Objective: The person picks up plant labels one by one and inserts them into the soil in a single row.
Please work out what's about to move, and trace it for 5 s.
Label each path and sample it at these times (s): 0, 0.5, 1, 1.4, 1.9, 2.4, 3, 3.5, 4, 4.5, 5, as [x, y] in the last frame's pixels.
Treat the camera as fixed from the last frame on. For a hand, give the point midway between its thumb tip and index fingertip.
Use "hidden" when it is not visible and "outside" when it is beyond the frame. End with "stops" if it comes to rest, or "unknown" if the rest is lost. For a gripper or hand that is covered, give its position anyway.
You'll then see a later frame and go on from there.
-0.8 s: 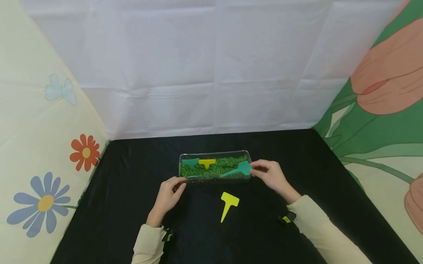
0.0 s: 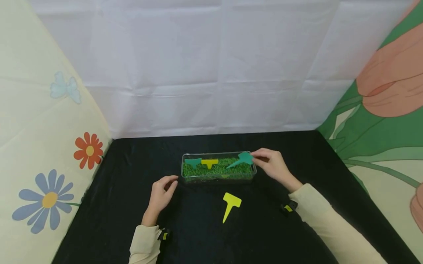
teal T-shaped plant label: [244, 158] [236, 156] [232, 156] [230, 158] [227, 158] [226, 160] [224, 162] stops
right hand: [259, 158] [250, 154] [245, 154] [243, 155] [240, 154] [238, 156] [236, 159] [235, 160] [236, 159] [243, 161] [252, 160]

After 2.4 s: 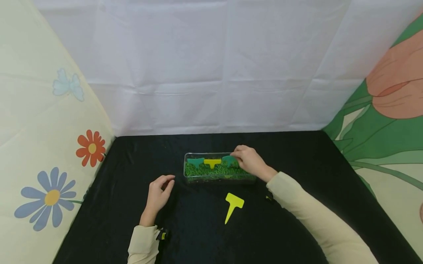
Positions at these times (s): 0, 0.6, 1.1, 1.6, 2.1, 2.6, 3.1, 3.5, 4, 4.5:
left hand: [183, 179] [182, 179] [183, 179] [184, 179] [187, 180] [188, 180] [194, 184] [195, 185] [197, 186] [210, 189]
right hand: [241, 157] [239, 159] [238, 160] [239, 159] [246, 161] [256, 161] [266, 170] [273, 176] [277, 183] [280, 187]

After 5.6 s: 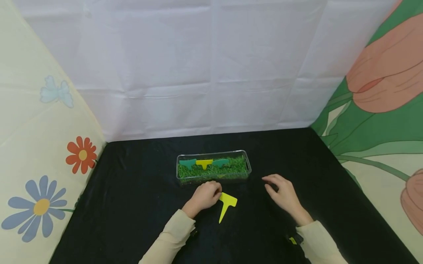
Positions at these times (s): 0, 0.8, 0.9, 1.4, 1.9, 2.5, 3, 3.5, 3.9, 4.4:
left hand: [230, 194] [233, 198] [233, 198] [233, 199] [232, 201] [231, 204] [229, 204] [229, 203] [229, 200] [229, 199]

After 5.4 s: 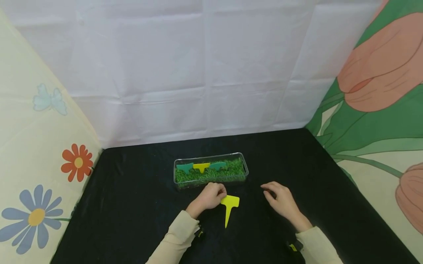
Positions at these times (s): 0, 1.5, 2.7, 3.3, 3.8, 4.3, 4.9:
yellow T-shaped plant label: [229, 204] [234, 191] [235, 192] [237, 190] [239, 187] [240, 178] [240, 168]
left hand: [235, 196] [239, 185] [241, 186] [242, 186] [235, 184] [224, 181] [207, 179]
right hand: [271, 190] [270, 187] [250, 189] [252, 188] [255, 185] [258, 177] [258, 167]

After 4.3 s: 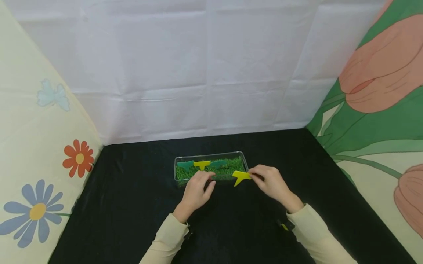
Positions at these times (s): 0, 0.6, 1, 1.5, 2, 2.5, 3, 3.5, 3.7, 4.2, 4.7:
yellow T-shaped plant label: [241, 176] [240, 166] [238, 165] [238, 158] [235, 158] [232, 160] [231, 158] [231, 157] [231, 157] [230, 159] [231, 162]
left hand: [224, 179] [207, 177] [194, 174] [179, 173] [164, 174] [166, 174] stops
right hand: [258, 176] [258, 166] [255, 163] [254, 156] [249, 155] [247, 157] [246, 155] [245, 154] [245, 154] [244, 156] [243, 160]

